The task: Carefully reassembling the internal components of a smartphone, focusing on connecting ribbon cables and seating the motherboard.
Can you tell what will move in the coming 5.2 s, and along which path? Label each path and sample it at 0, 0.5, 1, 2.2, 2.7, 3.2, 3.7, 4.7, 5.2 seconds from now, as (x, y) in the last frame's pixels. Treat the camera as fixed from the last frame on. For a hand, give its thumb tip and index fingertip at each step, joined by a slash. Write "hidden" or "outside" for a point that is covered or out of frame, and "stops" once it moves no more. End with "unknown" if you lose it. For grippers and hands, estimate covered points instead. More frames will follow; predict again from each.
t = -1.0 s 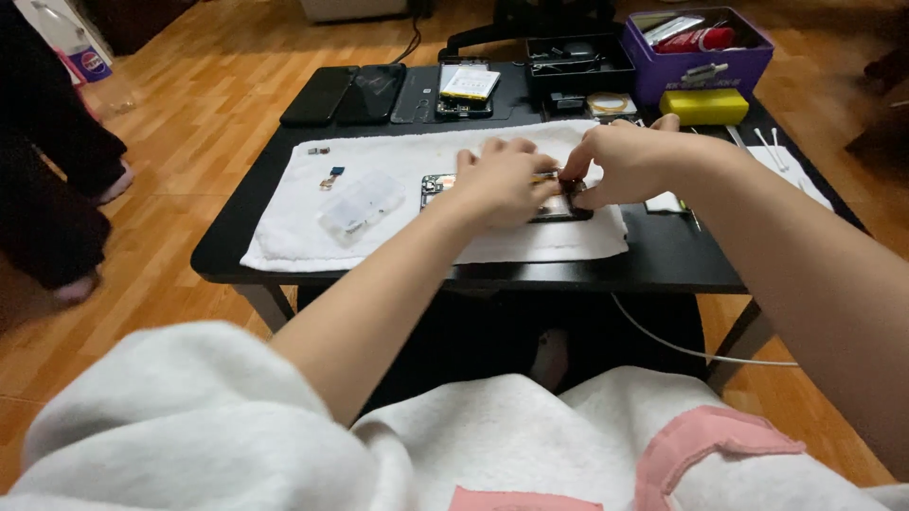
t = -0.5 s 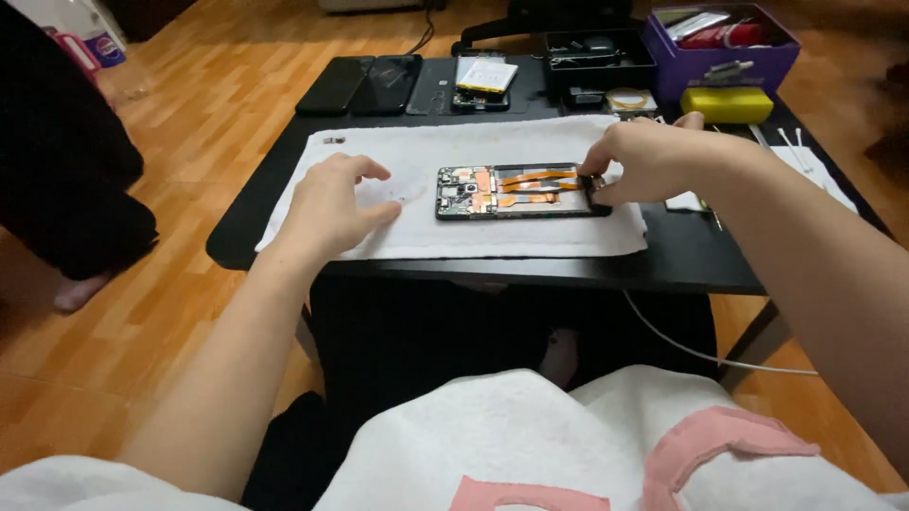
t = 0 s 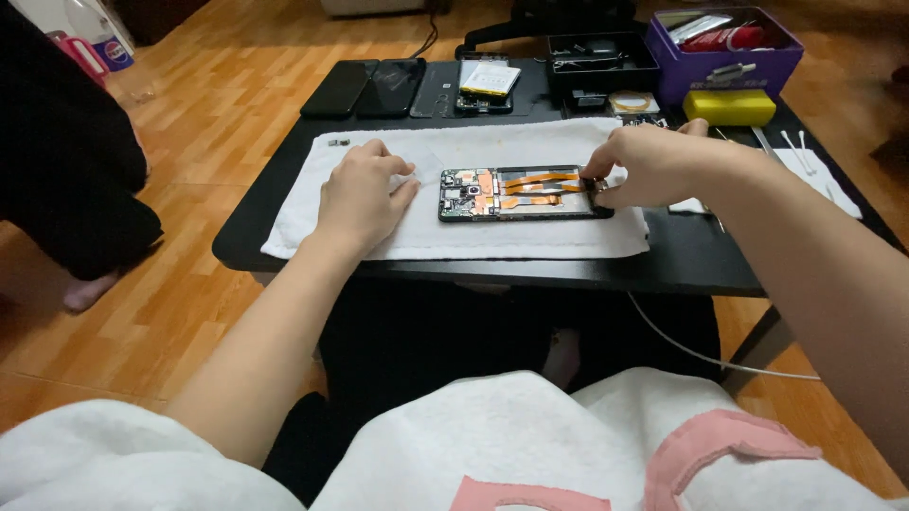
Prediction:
left hand: (408, 183)/(408, 172) (384, 177)/(400, 165) (371, 181)/(393, 186) (388, 191)/(393, 191) (394, 194)/(395, 190) (395, 186)/(393, 190) (394, 188)/(391, 188) (408, 192)/(391, 194) (415, 208)/(406, 200)

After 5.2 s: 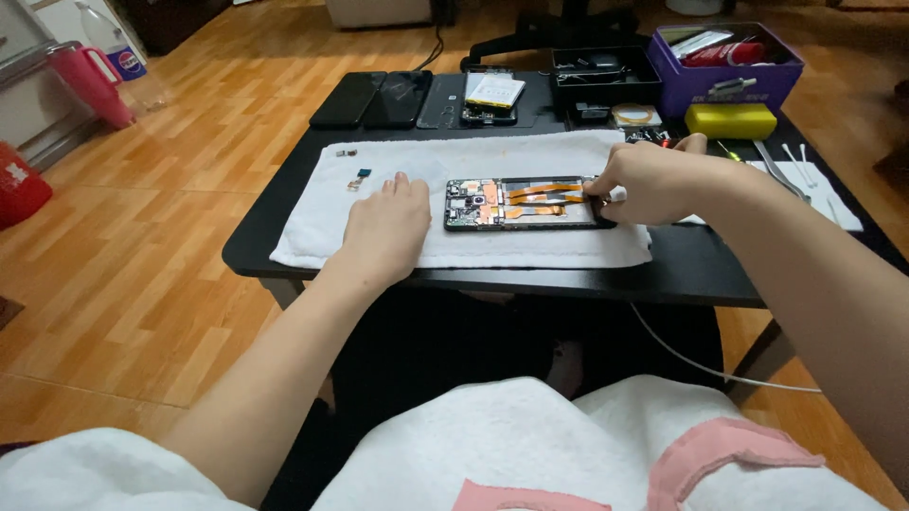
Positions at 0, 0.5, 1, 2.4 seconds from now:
left hand: (421, 218)/(413, 209) (477, 148)/(476, 145) (555, 179)/(551, 170) (574, 172)/(584, 160)

